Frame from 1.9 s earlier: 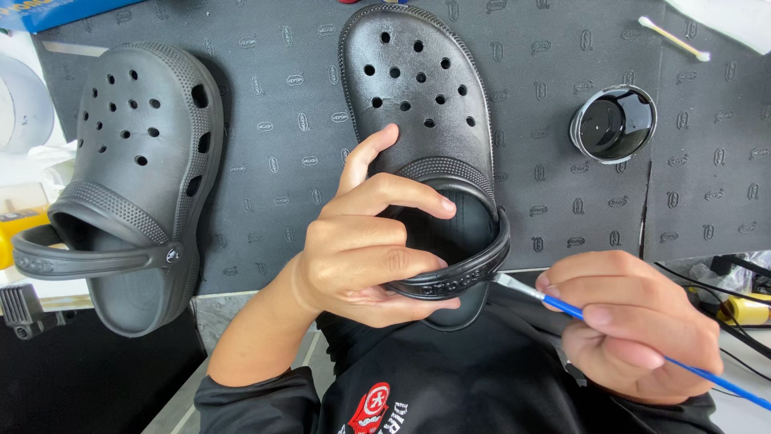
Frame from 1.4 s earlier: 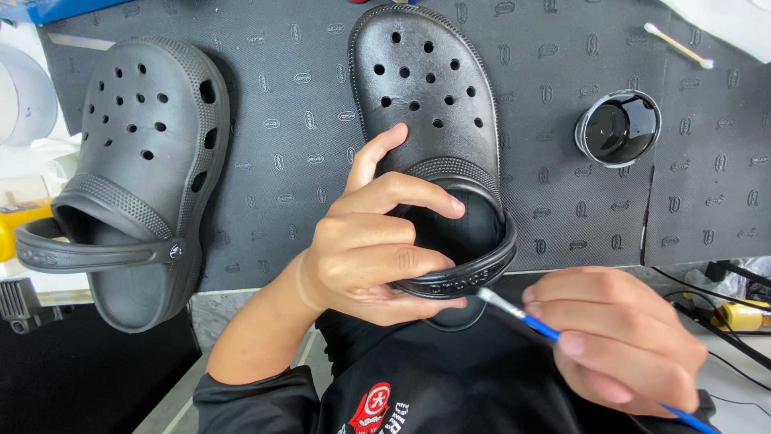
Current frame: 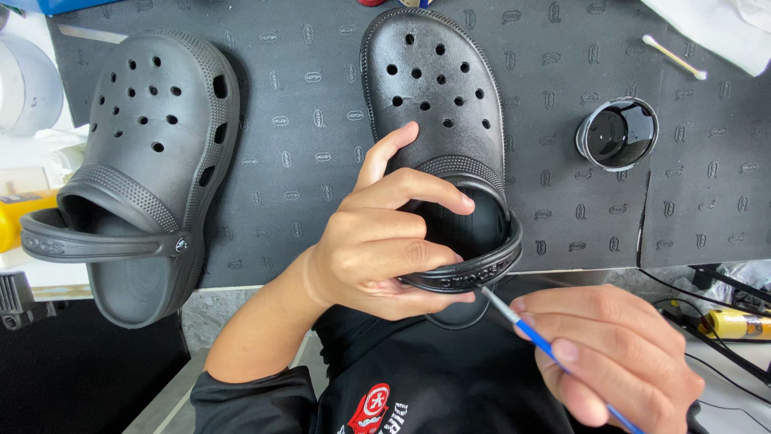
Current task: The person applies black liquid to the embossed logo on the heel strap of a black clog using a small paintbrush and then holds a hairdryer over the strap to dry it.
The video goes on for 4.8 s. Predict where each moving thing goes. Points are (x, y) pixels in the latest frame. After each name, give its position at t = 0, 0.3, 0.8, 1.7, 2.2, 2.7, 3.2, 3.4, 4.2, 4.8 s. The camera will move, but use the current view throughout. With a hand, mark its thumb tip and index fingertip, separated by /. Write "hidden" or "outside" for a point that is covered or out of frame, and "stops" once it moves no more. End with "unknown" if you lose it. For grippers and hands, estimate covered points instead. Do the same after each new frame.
black clog: (440, 166) (441, 166) (443, 166) (443, 166) (441, 166) (448, 169) (451, 174) (449, 178) (453, 181) (455, 177)
small blue paintbrush: (569, 368) (605, 370) (632, 362) (624, 359) (634, 356) (740, 328) outside outside outside outside
left hand: (472, 293)/(450, 262) (472, 292)/(451, 263) (472, 291)/(452, 263) (471, 291)/(451, 264) (467, 286)/(446, 264) (468, 285)/(442, 266) stops
right hand: (551, 366)/(577, 335) (640, 411)/(613, 345) (577, 339)/(595, 309) (615, 368)/(594, 306) (597, 357)/(579, 296) (674, 319)/(631, 267) (619, 340)/(581, 288) (657, 358)/(606, 296) (697, 315)/(640, 274) (672, 322)/(630, 287)

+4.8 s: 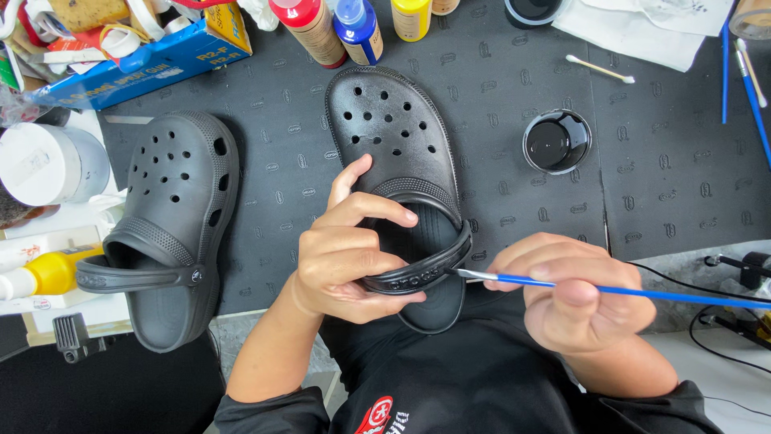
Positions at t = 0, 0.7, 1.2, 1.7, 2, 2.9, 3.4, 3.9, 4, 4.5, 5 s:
black clog: (404, 193) (408, 191) (413, 192) (411, 203) (417, 206) (419, 197) (408, 197) (407, 195) (409, 199) (406, 205) (404, 208)
small blue paintbrush: (614, 289) (648, 259) (653, 236) hidden outside (682, 228) stops
white and gold hairdryer: hidden hidden hidden outside outside outside outside (593, 233) (557, 278) (518, 279) (544, 268)
left hand: (424, 288)/(401, 271) (424, 286)/(400, 269) (418, 286)/(388, 276) (416, 288)/(380, 279) (419, 286)/(386, 277) (420, 276)/(390, 266) (419, 270)/(398, 248) (425, 267)/(410, 239) (426, 268)/(413, 242) (420, 270)/(411, 247) (416, 274)/(410, 249)
right hand: (584, 289)/(558, 268) (598, 251)/(562, 246) (584, 232)/(551, 231) (704, 172)/(711, 160) (641, 143)/(636, 125) outside outside (699, 256)/outside (687, 265)/(758, 271) (678, 268)/(704, 282) (679, 263)/(726, 269)

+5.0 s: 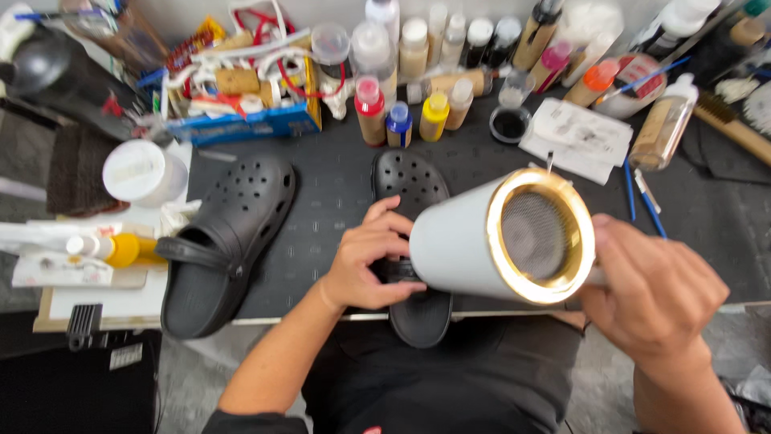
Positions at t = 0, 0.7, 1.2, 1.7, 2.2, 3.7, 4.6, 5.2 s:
white and gold hairdryer: (506, 240) (473, 263) (452, 274) (466, 282) (544, 296) (490, 287) (458, 298) (451, 281)
left hand: (417, 284)/(417, 255) (409, 289)/(415, 259) (420, 290)/(421, 252) (415, 288)/(410, 263) (418, 296)/(414, 268) (354, 240)/(360, 235) (358, 245)/(346, 248) (383, 279)/(382, 255)
right hand: (584, 250)/(595, 226) (581, 253)/(564, 236) (561, 260)/(545, 244) (569, 264)/(561, 251) (591, 279)/(615, 268) (544, 273)/(572, 261) (546, 274)/(544, 261) (554, 276)/(535, 255)

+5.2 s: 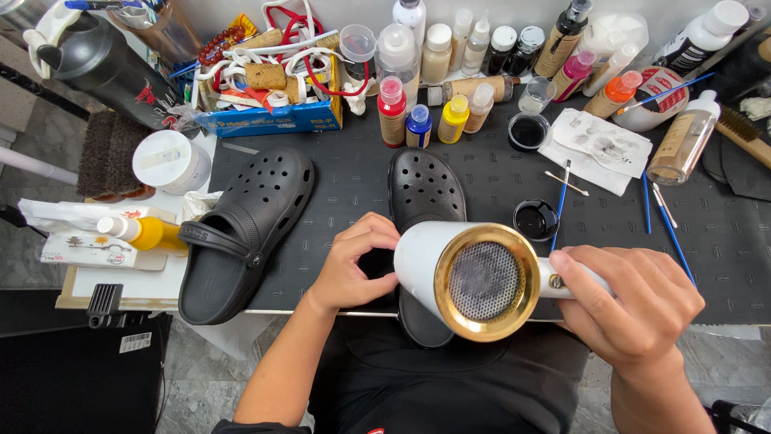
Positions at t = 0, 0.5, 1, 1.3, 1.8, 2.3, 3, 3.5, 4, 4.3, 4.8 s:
white and gold hairdryer: (469, 276) (467, 283) (471, 281) (480, 285) (473, 297) (470, 292) (485, 290) (500, 289) (541, 281) (544, 285) (550, 287)
right hand: (572, 279)/(555, 255) (575, 277)/(556, 257) (578, 276)/(560, 254) (583, 277)/(570, 257) (578, 281)/(564, 259) (574, 282)/(556, 264) (580, 279)/(573, 262) (580, 282)/(585, 265) (589, 273)/(616, 268) (589, 280)/(615, 272) (593, 282)/(618, 275)

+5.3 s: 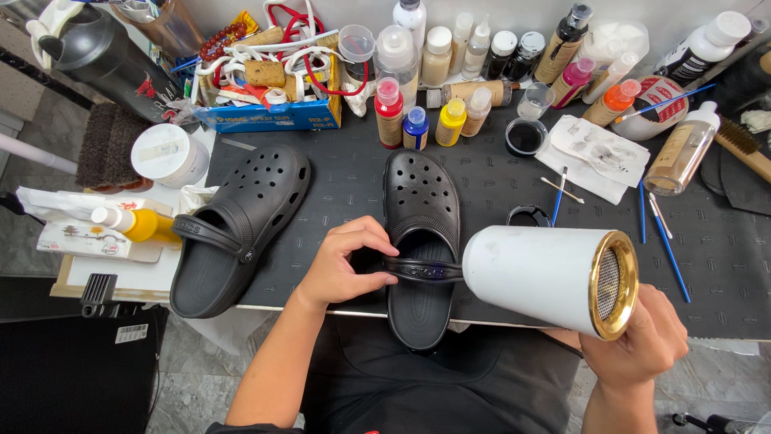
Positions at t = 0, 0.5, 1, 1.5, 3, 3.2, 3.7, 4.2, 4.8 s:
white and gold hairdryer: (549, 277) (544, 282) (557, 288) (550, 312) (426, 293) (410, 293) (482, 273) (488, 293) (485, 292)
right hand: (583, 285)/(606, 280) (565, 293)/(597, 284) (587, 291)/(604, 290) (589, 300)/(604, 299) (539, 255)/(522, 251) (534, 261)/(515, 251) (581, 270)/(565, 251) (579, 275)/(572, 268) (564, 274)/(565, 262)

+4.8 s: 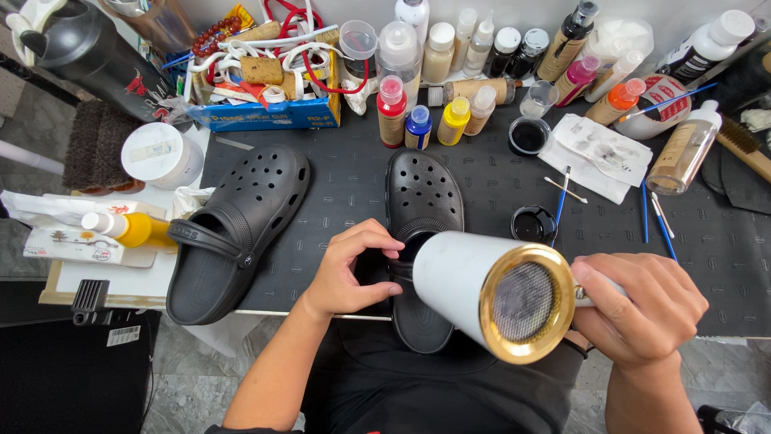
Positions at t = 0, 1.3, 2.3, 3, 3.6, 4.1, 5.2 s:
black clog: (425, 239) (421, 226) (427, 217) (423, 224) (420, 223) (421, 223) (417, 241)
white and gold hairdryer: (495, 292) (520, 335) (531, 345) (525, 349) (509, 324) (554, 331) (550, 300)
left hand: (400, 291)/(400, 248) (416, 293)/(418, 254) (426, 263)/(424, 238) (423, 271)/(421, 245) (415, 289)/(421, 251) (420, 274)/(421, 244) (431, 285)/(428, 251)
right hand: (577, 274)/(581, 264) (568, 284)/(588, 271) (566, 315)/(578, 306) (559, 314)/(575, 311) (544, 295)/(562, 288) (575, 315)/(588, 302) (591, 287)/(605, 278)

